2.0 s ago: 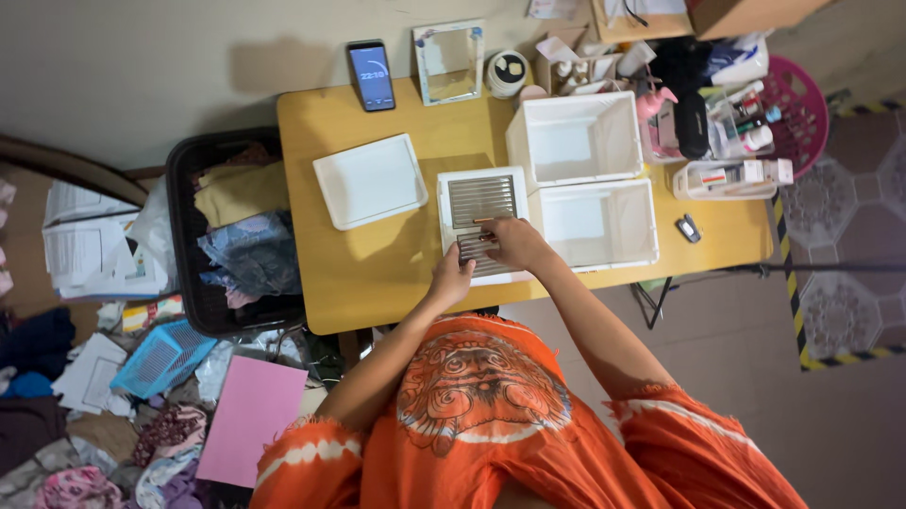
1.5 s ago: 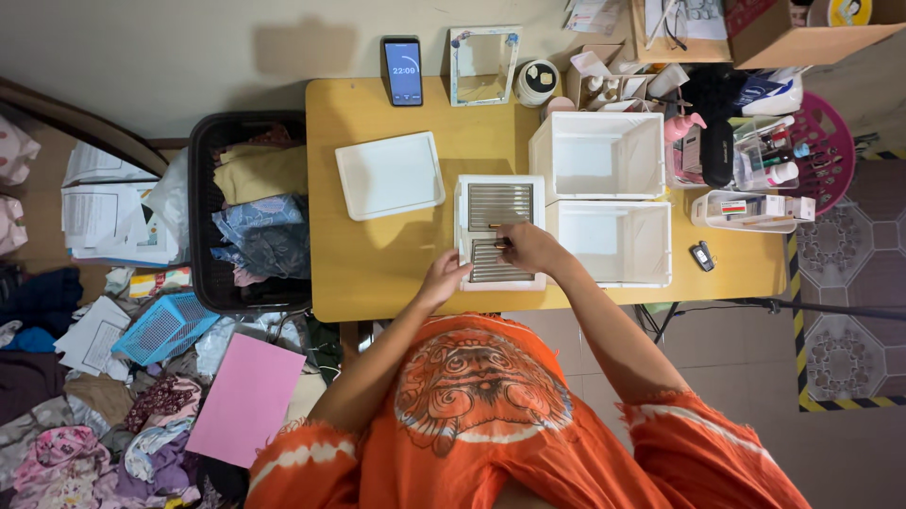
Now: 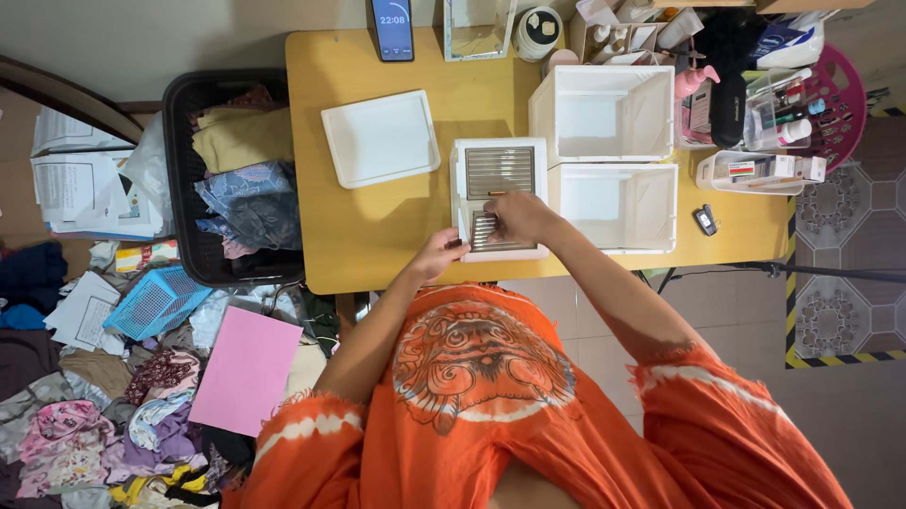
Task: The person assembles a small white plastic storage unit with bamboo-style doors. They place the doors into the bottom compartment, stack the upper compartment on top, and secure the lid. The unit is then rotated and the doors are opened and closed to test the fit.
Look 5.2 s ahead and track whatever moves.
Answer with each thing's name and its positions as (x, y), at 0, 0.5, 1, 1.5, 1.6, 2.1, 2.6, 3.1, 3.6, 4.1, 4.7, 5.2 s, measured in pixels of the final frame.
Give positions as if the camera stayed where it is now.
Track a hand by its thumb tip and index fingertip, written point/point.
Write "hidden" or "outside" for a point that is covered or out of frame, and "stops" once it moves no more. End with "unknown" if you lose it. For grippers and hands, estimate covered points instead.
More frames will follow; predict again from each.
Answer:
right hand: (492, 243)/(498, 224) (496, 242)/(495, 226) (496, 244)/(493, 226) (495, 243)/(491, 225) (495, 242)/(489, 224) (495, 243)/(490, 225) (494, 244)/(488, 227) (495, 245)/(490, 228) (495, 246)/(491, 229) (492, 248)/(480, 222) (487, 248)/(478, 209) (486, 243)/(488, 213)

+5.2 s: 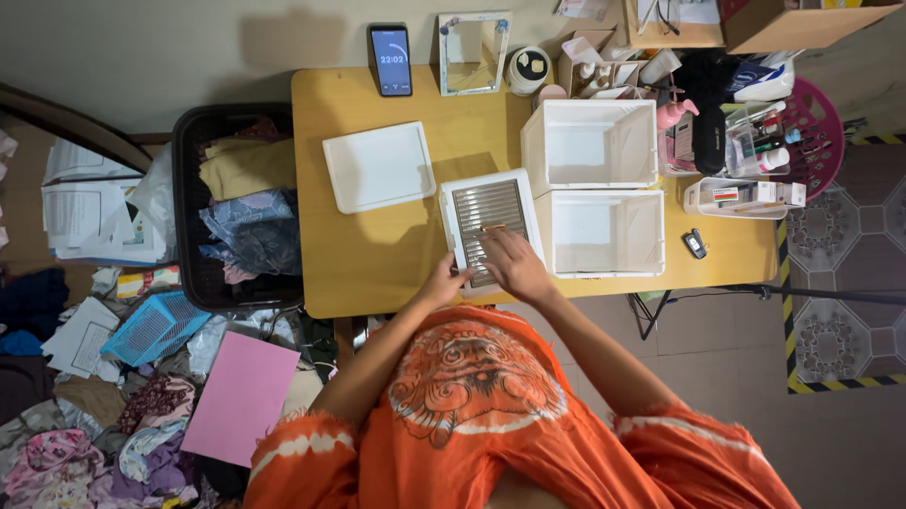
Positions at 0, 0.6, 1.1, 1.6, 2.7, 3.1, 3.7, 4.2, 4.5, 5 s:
white compartment with ribbed doors: (491, 232) (486, 232) (483, 234) (467, 237) (476, 230) (446, 246) stops
white plastic compartment: (602, 233) (602, 233) (602, 233) (602, 233) (602, 233) (600, 237) (599, 251) (596, 259) (592, 260) (610, 281)
white plastic compartment: (593, 144) (593, 144) (593, 144) (593, 144) (593, 144) (607, 143) (626, 155) (634, 221) stops
left hand: (472, 267)/(467, 253) (479, 256)/(468, 223) (464, 259)/(441, 234) (447, 255)/(434, 243) (549, 228)/(535, 193) (555, 189)/(534, 176) (553, 205)/(535, 190) (564, 234)/(530, 217) (550, 274)/(541, 262) (563, 295)/(556, 288)
right hand: (486, 264)/(488, 235) (483, 246)/(506, 209) (506, 241)/(537, 212) (515, 251)/(531, 227) (626, 247)/(653, 226) (660, 185)/(668, 167) (658, 197)/(660, 176) (657, 228)/(671, 212) (661, 266)/(666, 247) (694, 296)/(688, 279)

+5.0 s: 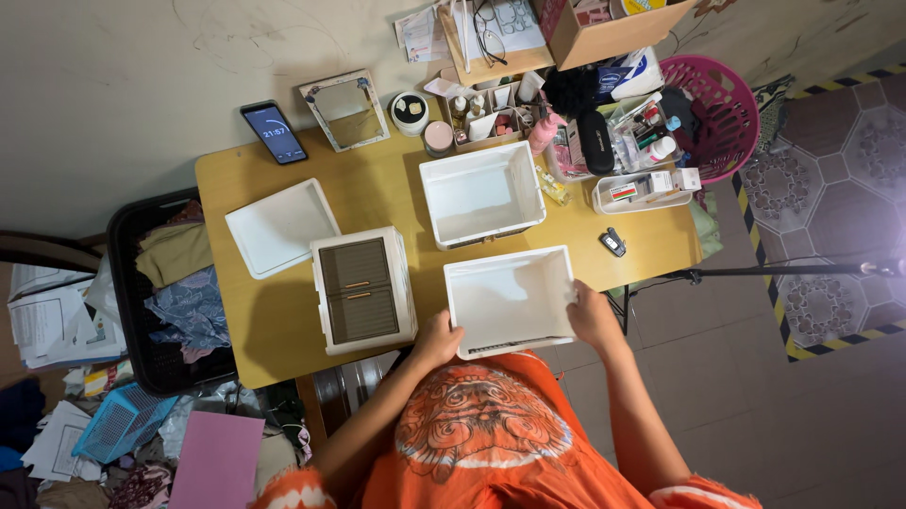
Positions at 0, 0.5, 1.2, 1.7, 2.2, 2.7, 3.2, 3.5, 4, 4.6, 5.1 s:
white plastic compartment: (511, 301) (530, 248) (488, 170) (486, 178) (488, 179) (488, 181) (490, 184) (487, 184) (486, 183) (484, 187) (477, 189)
left hand: (459, 327)/(456, 320) (459, 288)/(454, 285) (426, 198)/(420, 208) (426, 202)/(417, 215) (427, 205)/(418, 217) (428, 207)/(419, 218) (428, 210)/(421, 216) (429, 209)/(420, 206) (451, 164)/(426, 127) (448, 167)/(422, 129) (448, 172)/(422, 130)
right hand: (576, 306)/(571, 290) (605, 256)/(601, 229) (560, 169)/(557, 155) (556, 175)/(558, 168) (556, 175)/(559, 170) (557, 177)/(564, 174) (557, 180)/(559, 171) (552, 179)/(560, 172) (517, 142)/(531, 102) (502, 154)/(523, 104) (498, 157)/(522, 105)

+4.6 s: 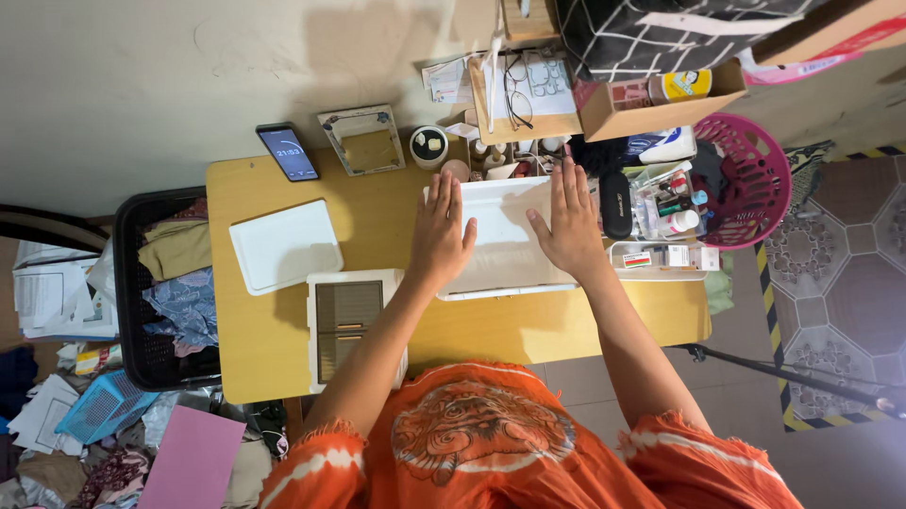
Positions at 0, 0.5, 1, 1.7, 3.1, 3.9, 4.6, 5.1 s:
white plastic compartment: (505, 238) (498, 239) (504, 235) (503, 234) (507, 288) (511, 297) (512, 294) (505, 283)
left hand: (473, 219)/(452, 179) (473, 224)/(453, 181) (430, 225)/(432, 200) (422, 229)/(445, 216) (425, 288)/(455, 277) (444, 264)/(446, 237) (440, 274)/(430, 247) (352, 315)/(357, 307)
right hand: (530, 214)/(559, 168) (526, 216)/(557, 169) (582, 213)/(573, 200) (580, 231)/(560, 222) (572, 298)/(557, 292) (582, 275)/(590, 242) (577, 278)/(600, 248) (458, 341)/(459, 338)

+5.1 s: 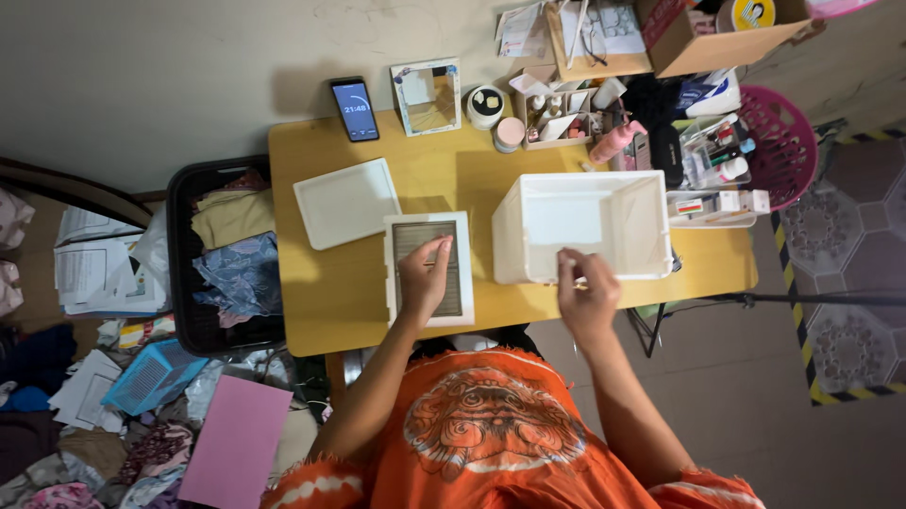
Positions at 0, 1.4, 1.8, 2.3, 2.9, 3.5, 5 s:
white compartment with ribbed doors: (429, 270) (422, 266) (412, 266) (393, 269) (388, 257) (405, 235) (633, 179)
left hand: (447, 243)/(449, 238) (396, 298)/(394, 301) (376, 295)/(364, 292) (348, 299)/(324, 303) (329, 320)/(307, 317) (302, 290)/(307, 234) (544, 244)/(540, 193)
right hand: (562, 256)/(564, 253) (450, 292)/(449, 282) (470, 283)/(456, 280) (486, 270)/(458, 265) (473, 280)/(451, 274) (498, 281)/(481, 263) (725, 211)/(685, 194)

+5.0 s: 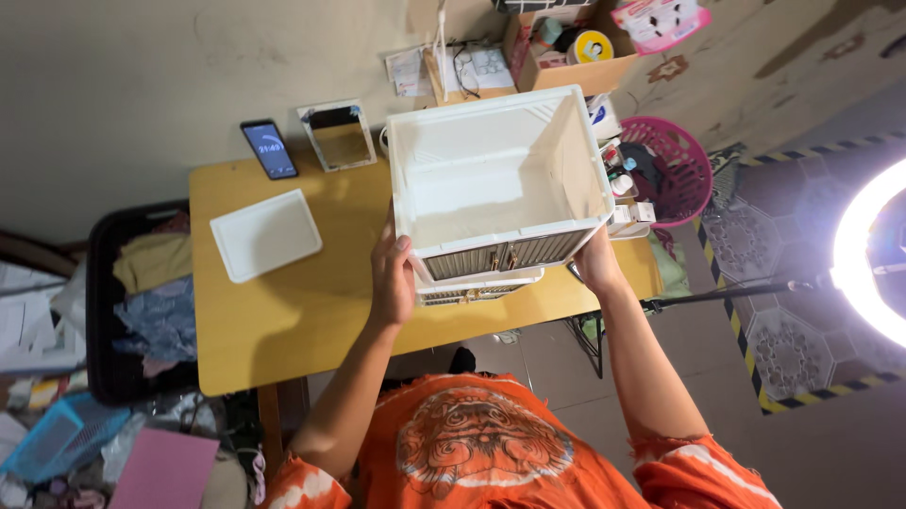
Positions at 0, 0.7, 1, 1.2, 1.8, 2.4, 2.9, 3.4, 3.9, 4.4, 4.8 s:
white compartment with ribbed doors: (498, 184) (502, 201) (504, 203) (506, 203) (505, 210) (509, 206) (510, 209) (513, 206) (505, 203) stops
left hand: (405, 239)/(408, 198) (422, 249)/(413, 202) (425, 255)/(413, 209) (426, 257)/(415, 211) (413, 241)/(399, 199) (459, 168)/(440, 130) (463, 177)/(445, 134) (468, 176)/(444, 130) (497, 225)/(451, 167) (474, 216)/(454, 178) (482, 298)/(416, 240)
right hand: (592, 209)/(565, 199) (584, 230)/(563, 215) (584, 230)/(562, 215) (583, 229)/(562, 213) (608, 210)/(579, 199) (566, 145)/(564, 119) (572, 158)/(562, 120) (561, 151)/(580, 103) (538, 205)/(577, 158) (559, 200)/(585, 160) (529, 283)/(621, 234)

